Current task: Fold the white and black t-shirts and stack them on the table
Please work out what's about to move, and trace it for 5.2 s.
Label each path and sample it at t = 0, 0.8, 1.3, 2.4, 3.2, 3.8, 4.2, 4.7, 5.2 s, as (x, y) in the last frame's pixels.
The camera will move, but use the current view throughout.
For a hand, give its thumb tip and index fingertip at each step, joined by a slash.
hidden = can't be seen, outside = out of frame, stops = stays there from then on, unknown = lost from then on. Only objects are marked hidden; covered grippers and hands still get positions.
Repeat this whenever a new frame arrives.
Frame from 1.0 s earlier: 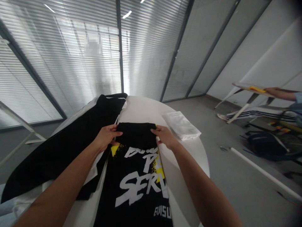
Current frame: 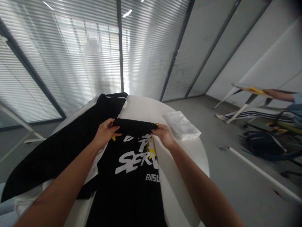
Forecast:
black t-shirt with white and yellow print: (132, 172) (131, 176) (131, 176) (131, 176) (132, 172) (134, 162) (136, 157) stops
left hand: (121, 127)/(119, 123) (113, 133)/(116, 135) (122, 133)/(127, 130) (120, 131)/(115, 126) (121, 133)/(119, 134) (123, 135)/(124, 127) (123, 136)/(124, 124) (132, 151)/(128, 150) (126, 166)/(124, 156)
right hand: (152, 131)/(150, 129) (156, 136)/(151, 137) (152, 133)/(147, 130) (148, 133)/(153, 129) (149, 140)/(149, 123) (153, 132)/(150, 126) (154, 128)/(150, 124) (150, 139)/(152, 141) (152, 140)/(155, 143)

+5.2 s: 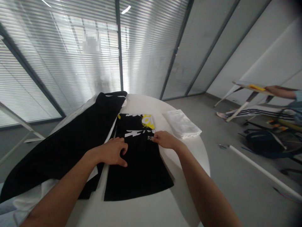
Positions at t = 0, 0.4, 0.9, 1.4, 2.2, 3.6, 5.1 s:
left hand: (126, 166)/(124, 156) (120, 195)/(123, 173) (115, 195)/(116, 189) (114, 200)/(116, 189) (108, 196)/(111, 195) (171, 193)/(165, 172) (122, 127)/(124, 125)
right hand: (152, 138)/(155, 142) (154, 137)/(156, 142) (154, 133)/(155, 137) (154, 130)/(155, 134) (156, 129)/(156, 125) (154, 130)/(153, 126) (155, 126)/(151, 126)

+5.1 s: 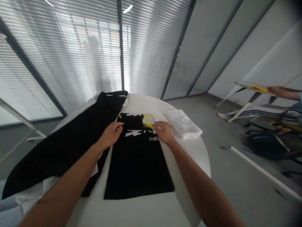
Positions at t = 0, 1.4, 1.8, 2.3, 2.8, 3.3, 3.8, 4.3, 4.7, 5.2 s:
black t-shirt with white and yellow print: (137, 156) (138, 155) (138, 156) (137, 156) (137, 157) (137, 156) (138, 143) (138, 146) stops
left hand: (123, 127)/(125, 124) (125, 125)/(124, 120) (125, 125)/(124, 116) (125, 125)/(121, 109) unknown
right hand: (155, 126)/(152, 126) (154, 128)/(154, 116) (154, 129)/(150, 119) (155, 129)/(151, 125) (154, 128)/(153, 122) (155, 128)/(154, 122) (155, 126)/(156, 119) (161, 125)/(158, 121) (156, 128)/(153, 122) (152, 126)/(148, 122)

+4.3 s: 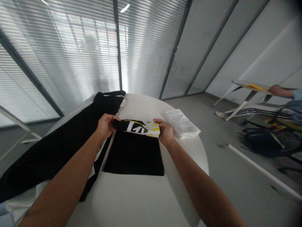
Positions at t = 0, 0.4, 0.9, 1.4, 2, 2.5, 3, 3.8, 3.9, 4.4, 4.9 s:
left hand: (112, 116)/(119, 118) (122, 120)/(120, 122) (124, 123)/(129, 117) (130, 127)/(130, 121) (125, 123)/(125, 121) (123, 121)/(125, 120) (119, 119)/(121, 118) (122, 121)/(122, 121) (122, 121)/(121, 122) (121, 121)/(123, 121) (123, 122)/(126, 123)
right hand: (159, 125)/(155, 121) (154, 128)/(150, 122) (149, 127)/(145, 123) (145, 132)/(144, 124) (151, 127)/(155, 126) (153, 125)/(154, 123) (153, 123)/(154, 120) (153, 126)/(155, 123) (152, 127)/(154, 123) (153, 125)/(153, 121) (152, 128)/(151, 127)

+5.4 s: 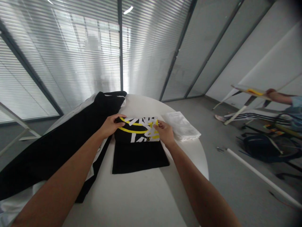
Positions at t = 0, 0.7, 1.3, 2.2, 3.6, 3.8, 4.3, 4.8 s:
black t-shirt with white and yellow print: (139, 144) (138, 130) (136, 142) (138, 142) (136, 135) (136, 134) (172, 112) (185, 123)
left hand: (125, 124)/(127, 117) (121, 119)/(122, 114) (126, 124)/(127, 127) (134, 129)/(129, 130) (120, 116)/(120, 123) (119, 119)/(118, 121) (117, 123)/(116, 123) (117, 123)/(116, 123)
right hand: (155, 125)/(154, 121) (157, 126)/(157, 120) (148, 131)/(144, 126) (145, 133)/(147, 131) (150, 132)/(147, 129) (150, 130)/(148, 127) (186, 114)/(187, 111) (196, 125)/(211, 123)

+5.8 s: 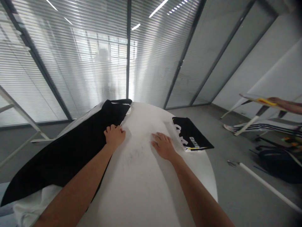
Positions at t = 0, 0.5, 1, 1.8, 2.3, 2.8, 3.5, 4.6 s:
plain black t-shirt: (75, 151) (75, 151) (75, 151) (82, 146) (82, 146) (83, 145) (99, 135) (109, 139)
left hand: (122, 131)/(121, 130) (123, 131)/(121, 131) (123, 131)/(122, 131) (83, 132)/(75, 131) (73, 140)/(65, 140) (79, 136)/(77, 137) (136, 143)/(137, 132) (148, 176)/(148, 176)
right hand: (154, 141)/(154, 134) (153, 142)/(153, 135) (153, 142)/(153, 135) (153, 142)/(153, 135) (153, 142)/(153, 135) (153, 142)/(153, 135) (153, 142)/(153, 135) (142, 155)/(135, 149)

